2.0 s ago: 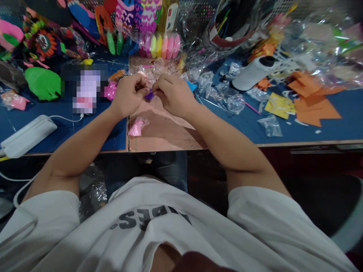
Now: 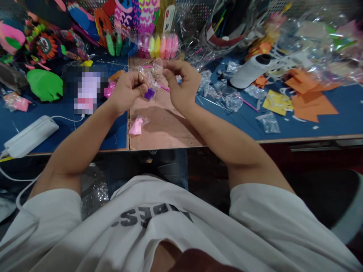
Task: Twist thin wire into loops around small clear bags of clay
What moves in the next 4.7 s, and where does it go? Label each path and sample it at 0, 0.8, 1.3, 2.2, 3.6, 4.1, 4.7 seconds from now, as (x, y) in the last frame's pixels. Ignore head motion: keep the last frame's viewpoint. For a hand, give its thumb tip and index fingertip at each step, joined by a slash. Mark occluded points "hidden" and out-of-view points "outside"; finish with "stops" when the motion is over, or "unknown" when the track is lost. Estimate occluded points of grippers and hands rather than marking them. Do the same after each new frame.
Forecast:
right hand: (164, 71)/(160, 64) (162, 73)/(156, 69) (157, 79)/(146, 74) (159, 73)/(162, 72) (160, 77)/(159, 82) (159, 82)/(161, 81) (175, 71)/(165, 70)

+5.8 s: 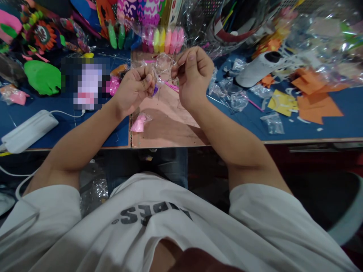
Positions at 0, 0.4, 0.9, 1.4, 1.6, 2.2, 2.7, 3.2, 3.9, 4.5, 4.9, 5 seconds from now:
right hand: (188, 52)/(179, 66) (177, 52)/(179, 60) (165, 65)/(166, 60) unknown

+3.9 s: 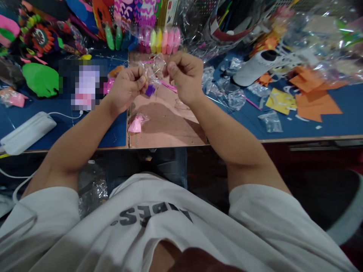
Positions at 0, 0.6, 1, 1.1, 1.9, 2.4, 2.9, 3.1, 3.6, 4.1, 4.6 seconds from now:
left hand: (148, 78)/(142, 84) (150, 71)/(141, 80) (154, 75)/(147, 82) (156, 77)/(148, 83) (150, 76)/(140, 61) (159, 86)/(149, 74) (155, 88)/(148, 80) (156, 84)/(149, 80) (156, 78)/(148, 79) (149, 77)/(146, 80) (149, 72)/(143, 76)
right hand: (169, 64)/(166, 76) (162, 67)/(164, 61) (164, 66)/(163, 61) (163, 68)/(160, 64) (166, 64)/(171, 74) (164, 64)/(169, 77) (162, 65)/(165, 79) (163, 67)/(165, 79) (161, 69)/(165, 80) (159, 69)/(163, 81) (156, 69)/(162, 83)

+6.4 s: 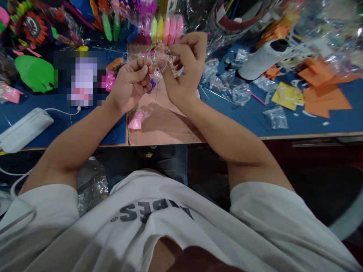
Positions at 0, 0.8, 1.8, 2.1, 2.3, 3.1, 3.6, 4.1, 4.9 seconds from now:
left hand: (147, 68)/(144, 66) (155, 62)/(150, 70) (153, 66)/(149, 68) (155, 68)/(148, 71) (154, 68)/(148, 70) (148, 68)/(145, 68) (149, 67)/(144, 70) (158, 75)/(152, 77) (152, 70)/(148, 74)

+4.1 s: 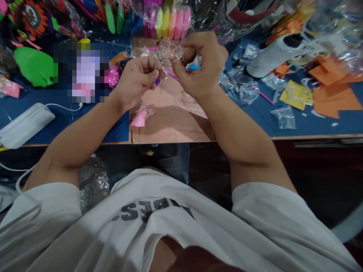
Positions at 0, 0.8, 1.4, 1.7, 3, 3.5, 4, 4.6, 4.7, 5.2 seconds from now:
left hand: (165, 69)/(158, 71) (158, 64)/(154, 68) (160, 65)/(152, 69) (156, 64)/(149, 64) (166, 78)/(156, 75) (164, 78)/(157, 76) (162, 80)/(156, 77) (166, 78)/(159, 80) (166, 78)/(159, 79) (159, 74)/(154, 75)
right hand: (173, 57)/(174, 48) (180, 49)/(177, 61) (178, 50)/(168, 65) (179, 46)/(165, 58) (165, 65)/(187, 74) unknown

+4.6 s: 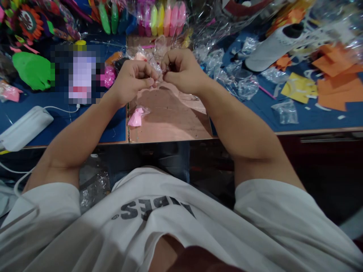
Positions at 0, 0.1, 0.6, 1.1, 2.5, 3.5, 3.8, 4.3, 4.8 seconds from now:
left hand: (161, 77)/(154, 79) (160, 77)/(154, 78) (152, 73)/(149, 74) (154, 73)/(148, 71) (154, 82)/(151, 78) (160, 79)/(150, 77) (156, 79)/(151, 76) (156, 73)/(145, 71) (157, 86)/(153, 82)
right hand: (160, 81)/(166, 74) (160, 81)/(165, 75) (168, 78)/(167, 75) (156, 76)/(174, 68) (165, 79)/(166, 72) (156, 78)/(160, 74) (165, 66)/(165, 65) (163, 66)/(162, 67) (166, 77)/(171, 77)

